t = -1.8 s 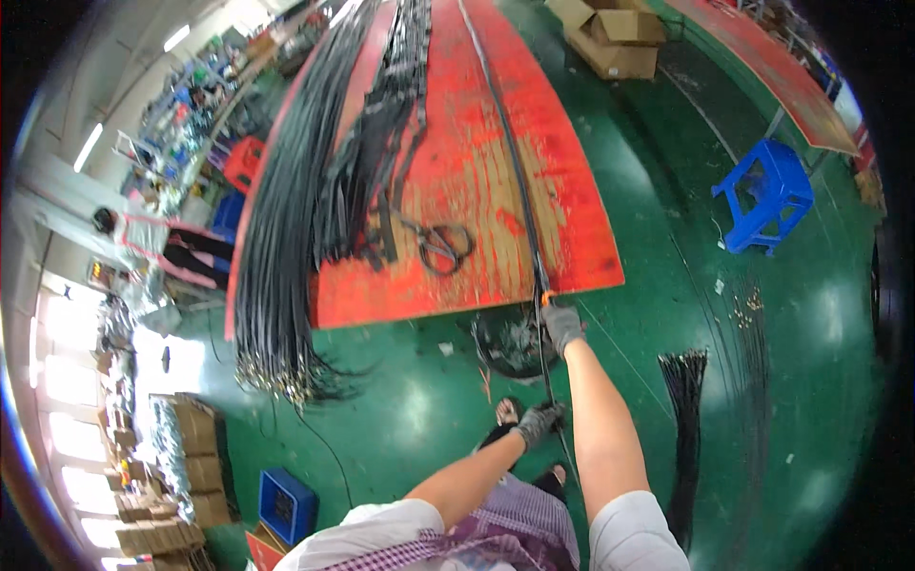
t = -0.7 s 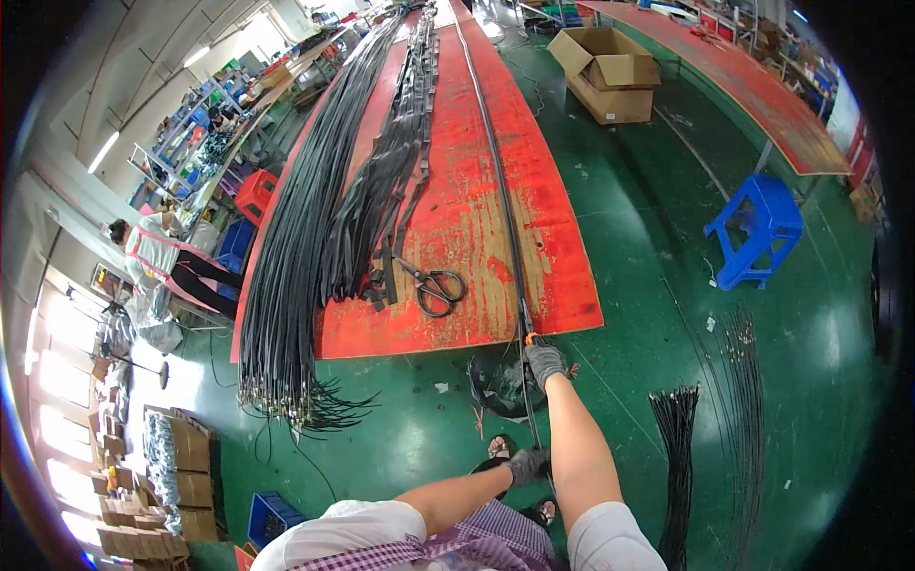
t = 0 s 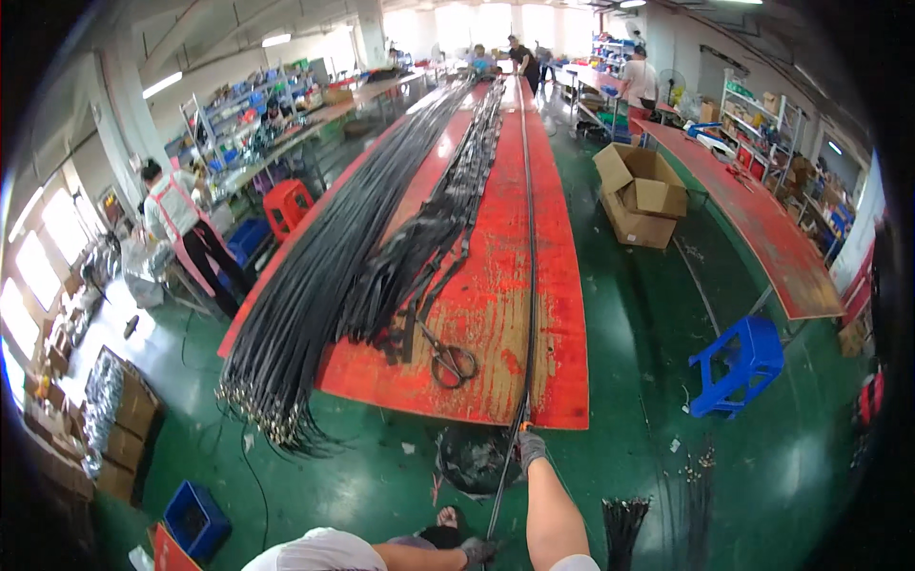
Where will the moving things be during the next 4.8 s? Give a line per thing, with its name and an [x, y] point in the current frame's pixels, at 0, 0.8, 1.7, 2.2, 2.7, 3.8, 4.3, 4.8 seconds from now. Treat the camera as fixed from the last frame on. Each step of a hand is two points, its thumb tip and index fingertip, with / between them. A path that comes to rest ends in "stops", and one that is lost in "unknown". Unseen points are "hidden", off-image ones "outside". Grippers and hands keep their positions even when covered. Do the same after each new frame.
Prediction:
long black sleeved cable: [532, 250] [519, 276] [523, 276] [540, 270] [523, 277] [527, 284] [525, 303] [508, 290]
left hand: [493, 543]/[500, 530] outside/[496, 570] [493, 542]/[484, 544] [516, 477]/[511, 473] [492, 528]/[487, 527] [509, 460]/[513, 457] [498, 442]/[502, 440] [515, 403]/[513, 402]

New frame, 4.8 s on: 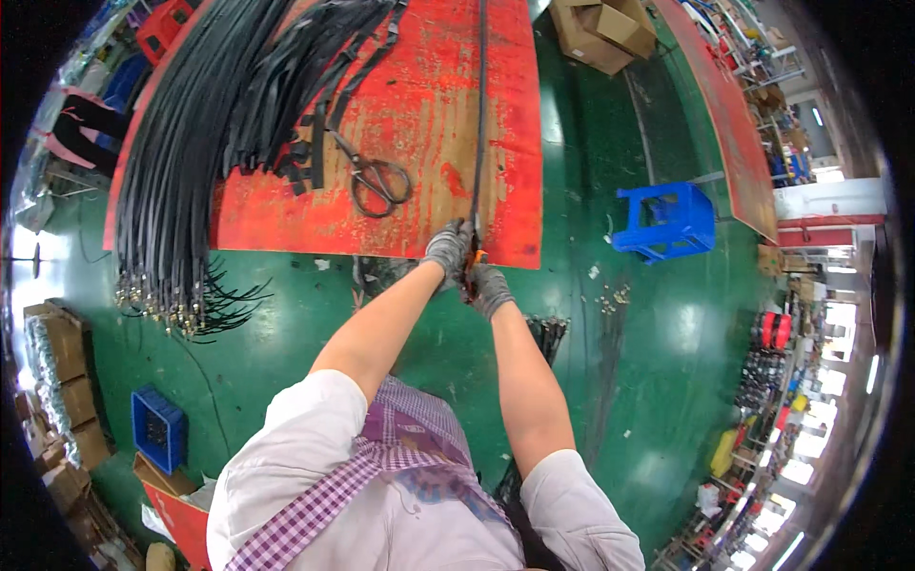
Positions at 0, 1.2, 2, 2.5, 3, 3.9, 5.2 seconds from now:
orange-handled pliers: [478, 256] [495, 231] [484, 235] [479, 233] [486, 239] [473, 160] [444, 161]
large black scissors: [369, 176] [369, 176] [369, 176] [369, 176] [369, 176] [369, 176] [502, 245]
long black sleeved cable: [482, 93] [504, 67] [506, 42] [506, 36] [509, 48] [494, 47] [489, 91]
left hand: [473, 231]/[469, 228] [483, 212]/[467, 216] [463, 259]/[461, 250] [483, 216]/[467, 223] [486, 221]/[476, 224] [489, 241]/[490, 242] [452, 262]/[448, 263]
right hand: [476, 269]/[476, 271] [480, 250]/[477, 251] [470, 243]/[475, 254] [466, 243]/[463, 251] [473, 253]/[471, 257] [466, 174]/[480, 174] [494, 250]/[489, 253]

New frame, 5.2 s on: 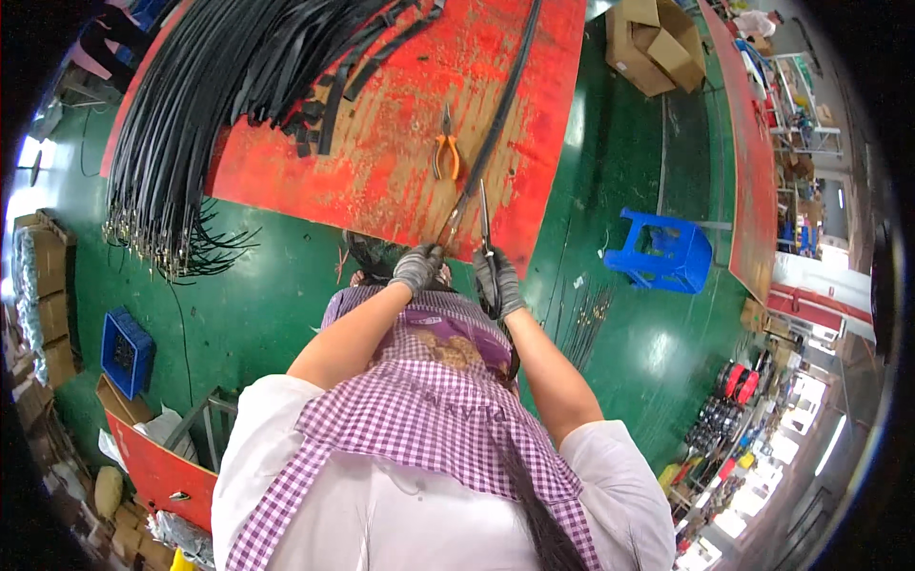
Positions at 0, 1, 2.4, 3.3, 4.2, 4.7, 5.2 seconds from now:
large black scissors: [488, 250] [459, 252] [432, 269] [429, 267] [423, 262] [445, 304] [415, 342]
long black sleeved cable: [512, 83] [510, 98] [484, 114] [489, 118] [488, 83] [486, 86] [484, 112]
left hand: [435, 249]/[432, 248] [412, 286]/[416, 279] [398, 323]/[402, 320] [401, 318]/[404, 315] [392, 322]/[396, 328] [382, 317]/[387, 312] [377, 319]/[384, 321]
right hand: [479, 249]/[474, 251] [444, 253]/[443, 259] [425, 268]/[417, 271] [421, 266]/[418, 274] [419, 263]/[411, 266] [438, 314]/[436, 310] [399, 351]/[405, 329]

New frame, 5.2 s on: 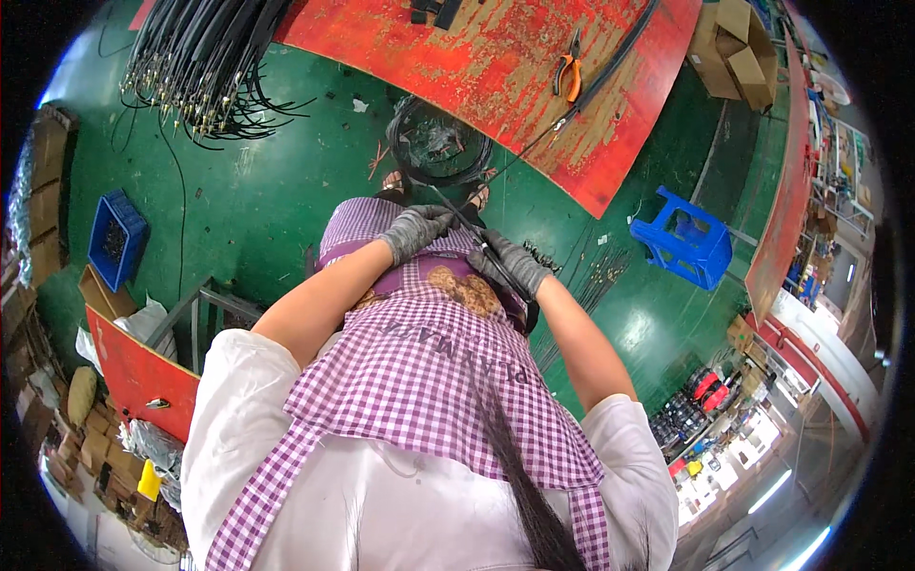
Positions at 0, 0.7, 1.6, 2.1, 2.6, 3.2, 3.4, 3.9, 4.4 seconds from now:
large black scissors: [490, 253] [495, 132] [502, 79] stops
long black sleeved cable: [625, 50] [643, 38] [698, 23] [701, 6] hidden hidden hidden hidden outside
left hand: [450, 219]/[454, 223] [433, 215]/[429, 209] [571, 107]/[576, 83] [547, 92]/[537, 87] outside unknown
right hand: [471, 259]/[477, 237] [482, 147]/[499, 133] [581, 239]/[574, 230] [556, 231]/[555, 218] [512, 186]/[510, 189] [467, 163]/[463, 164] [462, 164]/[458, 167] [469, 178]/[462, 183] [455, 171]/[451, 171]

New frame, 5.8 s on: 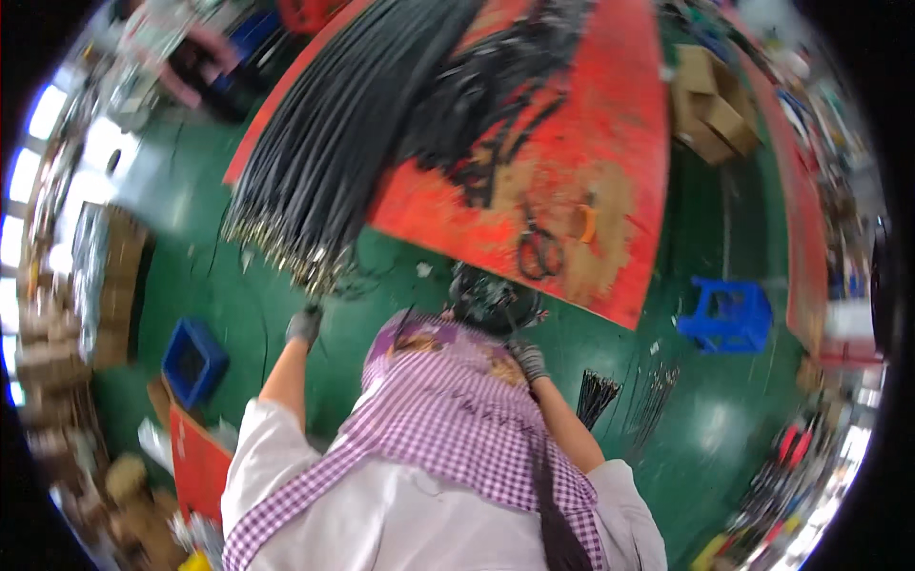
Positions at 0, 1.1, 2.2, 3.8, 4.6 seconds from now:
flat black sleeve strip: hidden hidden [528, 68] [608, 23] [610, 80]
left hand: [319, 311]/[315, 311] [523, 315]/[516, 307] [438, 221]/[435, 217] [436, 221]/[431, 217] [452, 265]/[449, 271]
right hand: [507, 342]/[509, 343] [543, 383]/[549, 374] [503, 118]/[514, 119] [612, 57]/[611, 62] [588, 189]/[591, 201]

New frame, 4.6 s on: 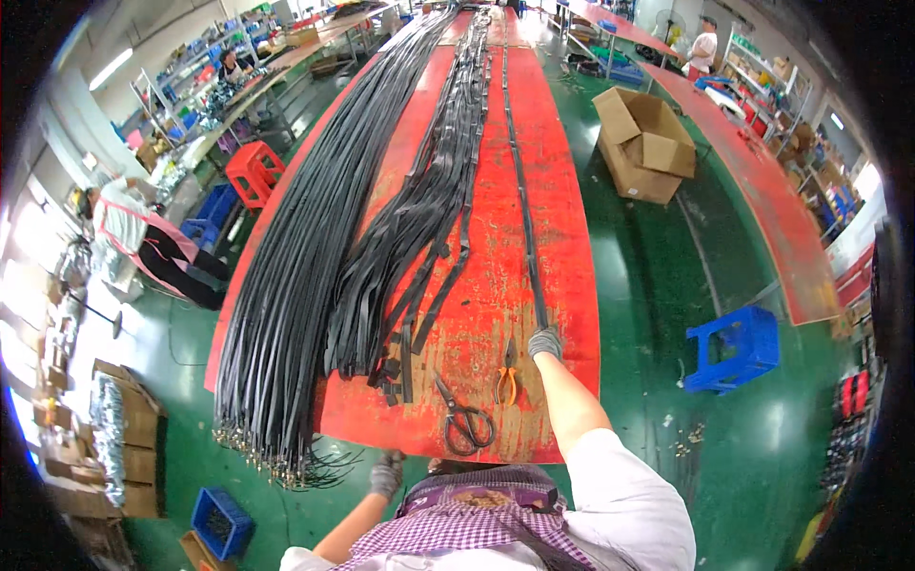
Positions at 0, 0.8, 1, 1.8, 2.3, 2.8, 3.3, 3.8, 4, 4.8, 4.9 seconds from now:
flat black sleeve strip: [525, 214] [580, 280] stops
black cable with metal tip: hidden hidden hidden hidden [623, 540] [639, 558] [651, 521] [659, 507] [664, 527] outside outside
thin metal wire cable: hidden [666, 545] [666, 545] [666, 545] [666, 545] [666, 545] [666, 545] [662, 519] [690, 505] [737, 556] [702, 560]
left hand: [406, 451]/[408, 453] [492, 490]/[492, 492] [494, 528]/[491, 527] [605, 535]/[598, 532] [616, 502]/[623, 499] [675, 481]/[671, 472] [650, 506]/[642, 500] [649, 508]/[642, 507] [660, 508]/[654, 505] outside outside
right hand: [542, 331]/[550, 340] [569, 528]/[576, 527] outside outside [624, 518]/[625, 515] [658, 507]/[655, 505] [644, 508]/[643, 508] [651, 503]/[649, 501] [684, 514]/[677, 513] [696, 565]/[696, 558] outside

